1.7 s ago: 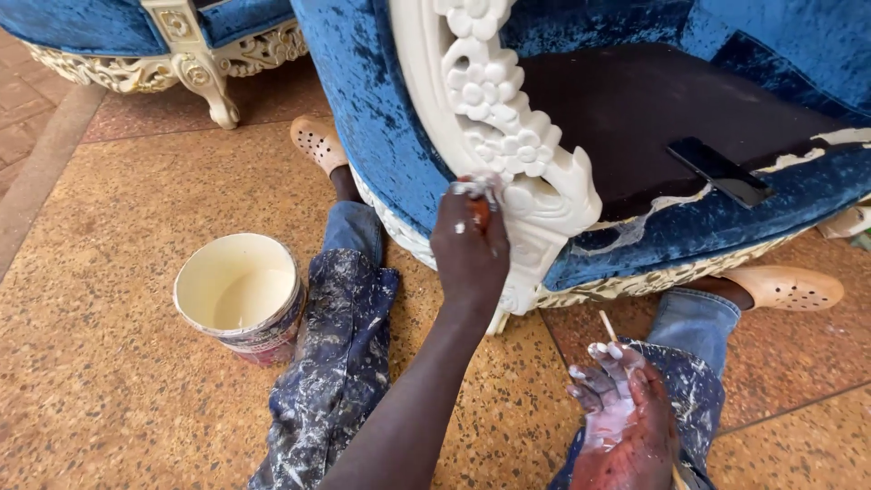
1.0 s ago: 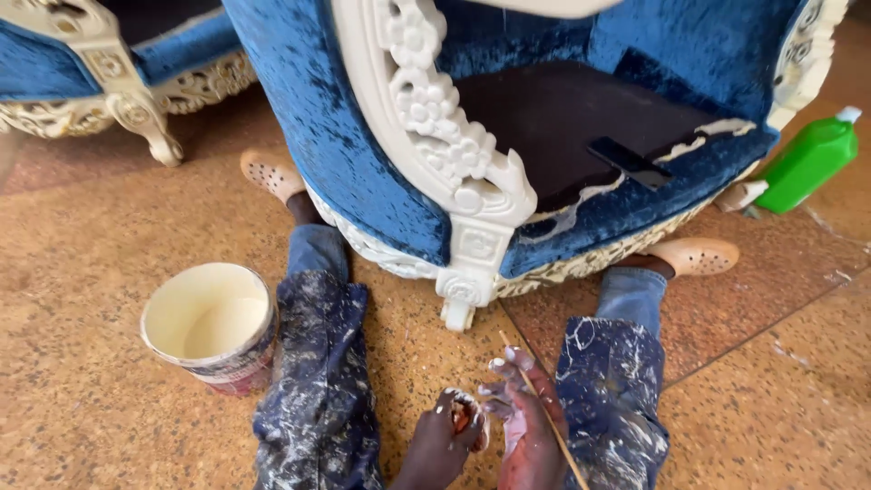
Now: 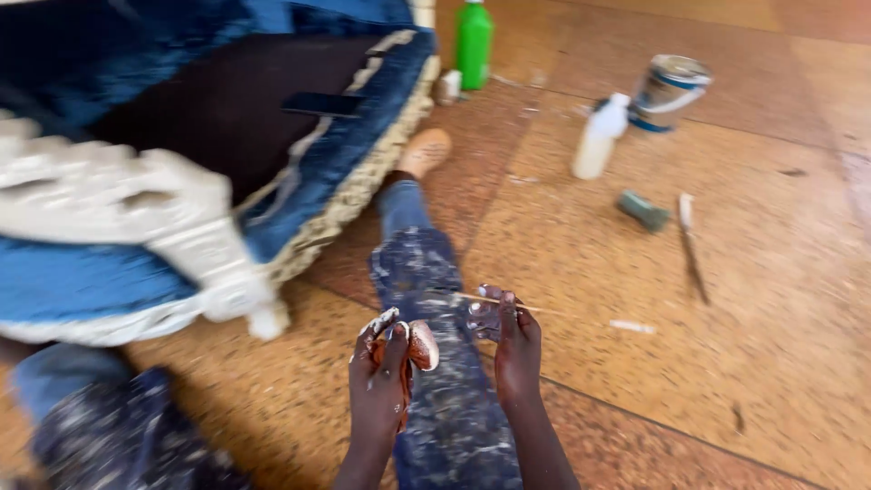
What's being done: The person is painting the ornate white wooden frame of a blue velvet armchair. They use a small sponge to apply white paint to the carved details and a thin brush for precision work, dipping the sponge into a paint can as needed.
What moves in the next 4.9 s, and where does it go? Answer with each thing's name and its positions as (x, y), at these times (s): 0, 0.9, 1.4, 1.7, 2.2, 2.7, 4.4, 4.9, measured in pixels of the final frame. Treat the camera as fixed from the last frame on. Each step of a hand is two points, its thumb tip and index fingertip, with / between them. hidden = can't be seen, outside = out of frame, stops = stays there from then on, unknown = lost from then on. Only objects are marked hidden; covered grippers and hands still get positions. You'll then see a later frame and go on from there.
orange paint-soaked sponge pad: (412, 354) (589, 295) (542, 337) (534, 347) (528, 356) (445, 363) (69, 489) (270, 334)
thin wooden paintbrush: (510, 304) (729, 190) (652, 301) (664, 329) (633, 368) (630, 359) hidden hidden
grey-green rectangular block: (644, 211) (685, 200) (618, 305) (628, 338) (628, 338) (628, 338) hidden hidden
left hand: (396, 334)/(398, 315) (598, 292)/(590, 276) (549, 333)/(540, 320) (537, 340)/(531, 326) (518, 335)/(521, 323) (432, 343)/(437, 332) (11, 489)/(59, 461) (261, 331)/(267, 329)
right hand: (512, 297)/(483, 293) (688, 218)/(733, 196) (633, 339)/(650, 323) (644, 371)/(675, 345) (619, 404)/(647, 404) (576, 370)/(613, 350) (155, 437)/(171, 406) (323, 352)/(328, 336)

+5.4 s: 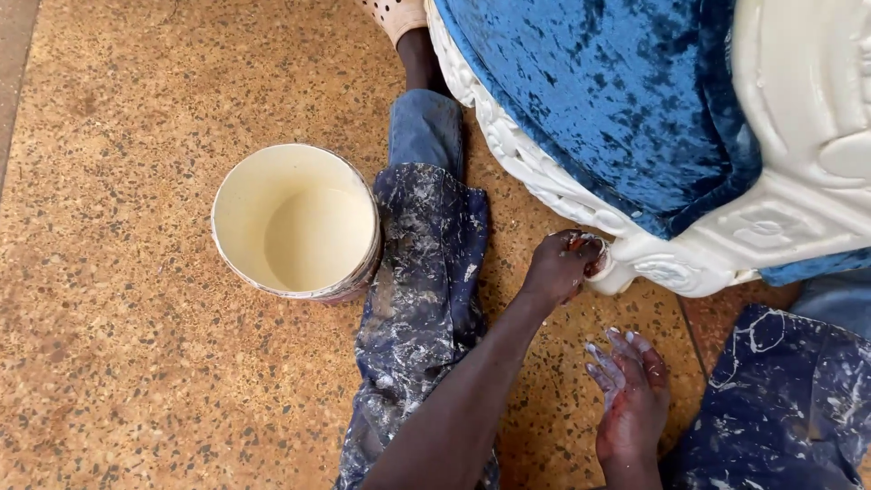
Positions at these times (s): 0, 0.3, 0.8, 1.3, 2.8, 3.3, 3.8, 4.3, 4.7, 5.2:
orange paint-soaked sponge pad: (589, 255) (595, 246) (589, 244) (594, 240) (569, 264) (586, 279) (602, 281) (602, 276) (573, 282) (573, 284)
left hand: (593, 251)/(597, 247) (587, 266)/(581, 270) (596, 251)/(586, 247) (588, 261)/(589, 248) (565, 287)/(569, 269) (582, 286)/(583, 281) (607, 317)/(606, 291) (601, 309)/(601, 286) (579, 293)/(575, 289) (567, 270)/(577, 273)
right hand: (626, 356)/(630, 333) (617, 353)/(619, 333) (621, 353)/(625, 330) (609, 329)/(613, 306) (625, 338)/(625, 319) (632, 344)/(633, 326) (651, 349)/(653, 331) (687, 369)/(687, 344) (683, 359)/(684, 348) (665, 359)/(666, 341)

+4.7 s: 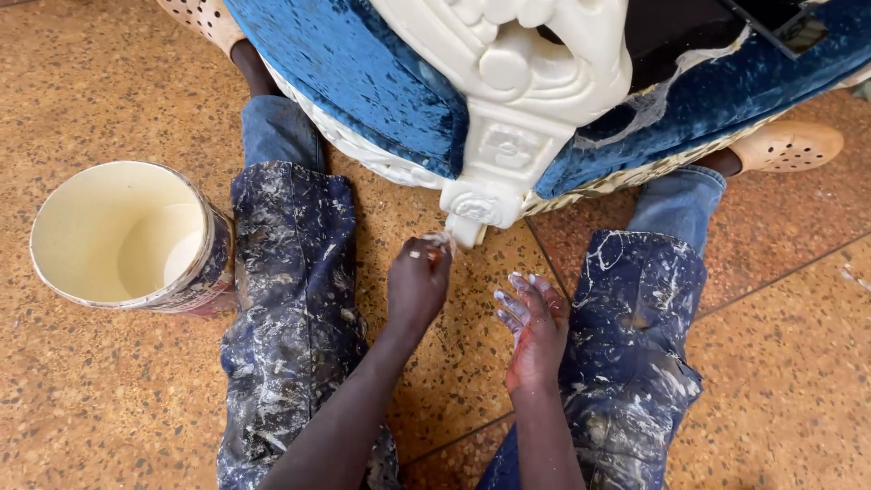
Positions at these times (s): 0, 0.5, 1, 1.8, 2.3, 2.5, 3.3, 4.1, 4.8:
orange paint-soaked sponge pad: (437, 246) (443, 249) (438, 247) (449, 231) (461, 235) (449, 214) (457, 213) (441, 248) (454, 275)
left hand: (442, 255)/(442, 253) (435, 238)/(446, 239) (424, 237)/(436, 240) (448, 215)/(446, 220) (449, 224)/(441, 234) (450, 202)/(447, 218) (450, 217)/(447, 214) (438, 233)/(443, 248) (433, 269)/(447, 265)
right hand: (525, 288)/(534, 280) (511, 291)/(520, 279) (492, 280)/(501, 267) (480, 280)/(490, 268) (472, 267)/(484, 256) (483, 275)/(491, 263) (474, 278)/(486, 266) (477, 280)/(488, 268) (524, 287)/(532, 279)

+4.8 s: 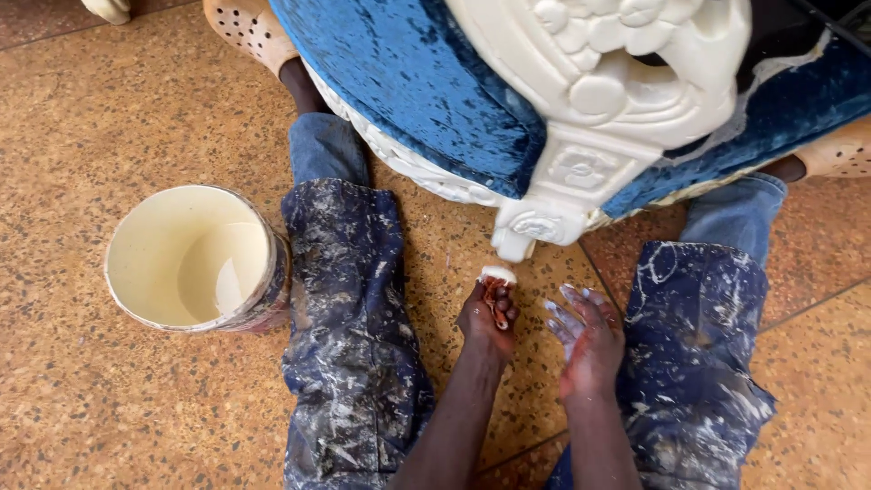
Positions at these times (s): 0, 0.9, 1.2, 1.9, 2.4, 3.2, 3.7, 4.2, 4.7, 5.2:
orange paint-soaked sponge pad: (498, 287) (509, 264) (518, 258) (524, 262) (495, 255) (562, 251) (539, 245) (546, 236) (531, 244) (507, 245)
left hand: (477, 281)/(491, 277) (489, 262)/(503, 265) (498, 258)/(514, 249) (504, 263)/(509, 260) (503, 245)/(500, 260) (568, 249)/(554, 240) (546, 254)/(540, 239) (556, 270)/(558, 240) (539, 260)/(532, 240) (527, 241)/(528, 246)
right hand: (579, 301)/(584, 291) (605, 313)/(603, 304) (607, 316)/(608, 309) (594, 319)/(593, 313) (588, 315)/(591, 309) (592, 312)/(585, 307) (589, 315)/(587, 304) (572, 304)/(571, 296) (561, 293)/(576, 296) (560, 295)/(574, 296)

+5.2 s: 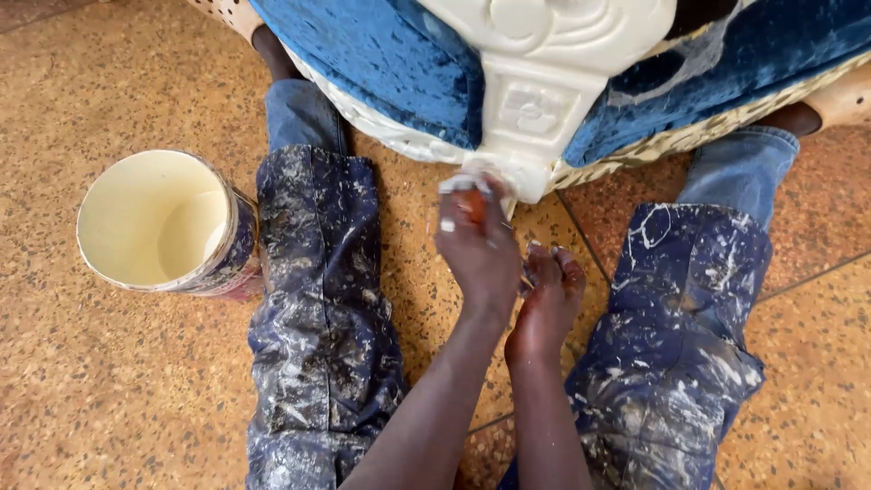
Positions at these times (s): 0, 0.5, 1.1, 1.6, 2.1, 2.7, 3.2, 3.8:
orange paint-soaked sponge pad: (475, 192) (471, 202) (453, 207) (443, 201) (418, 167) (436, 161) (359, 149) (367, 145)
left hand: (496, 187)/(497, 193) (482, 203)/(481, 202) (459, 204)/(462, 220) (443, 195)/(447, 197) (433, 162)/(426, 159) (444, 173)/(441, 155) (369, 144)/(371, 148) (374, 134)/(377, 137)
right hand: (542, 251)/(560, 254) (550, 246)/(564, 253) (555, 245)/(577, 250) (547, 242)/(568, 245) (496, 224)/(508, 220) (484, 232)/(494, 224) (473, 231)/(480, 216) (460, 223)/(469, 209)

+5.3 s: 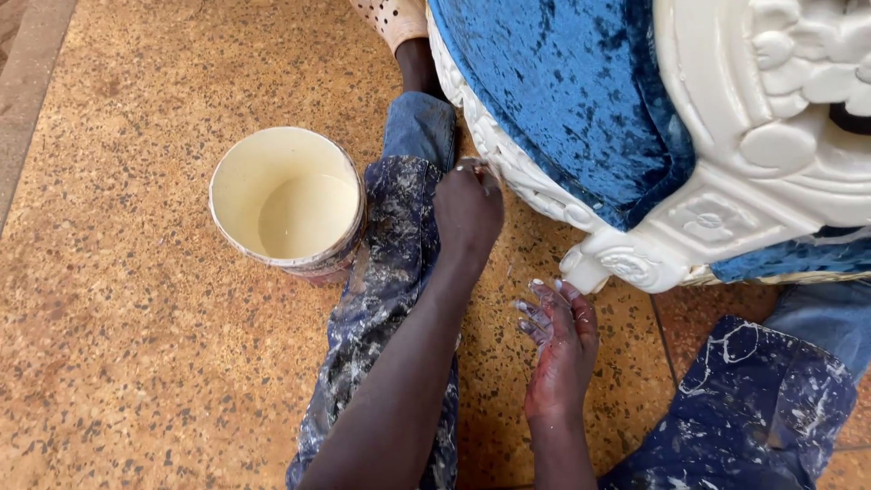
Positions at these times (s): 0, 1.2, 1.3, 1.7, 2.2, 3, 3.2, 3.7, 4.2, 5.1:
orange paint-soaked sponge pad: (482, 171) (470, 205) (458, 179) (458, 164) (490, 198) (459, 144) (495, 174) (463, 143) (457, 124) (494, 315)
left hand: (489, 179)/(483, 171) (481, 203)/(483, 194) (467, 180)/(473, 182) (475, 167)/(479, 168) (490, 187)/(494, 196) (473, 150)/(470, 152) (499, 167)/(498, 161) (474, 148)/(468, 134) (467, 122)/(460, 122) (511, 325)/(505, 306)
right hand: (557, 303)/(561, 282) (540, 296)/(544, 278) (541, 292)/(543, 272) (546, 290)/(550, 269) (544, 287)/(551, 264) (525, 289)/(531, 265) (524, 289)/(528, 267) (519, 288)/(523, 264) (506, 290)/(510, 268) (592, 335)/(608, 309)

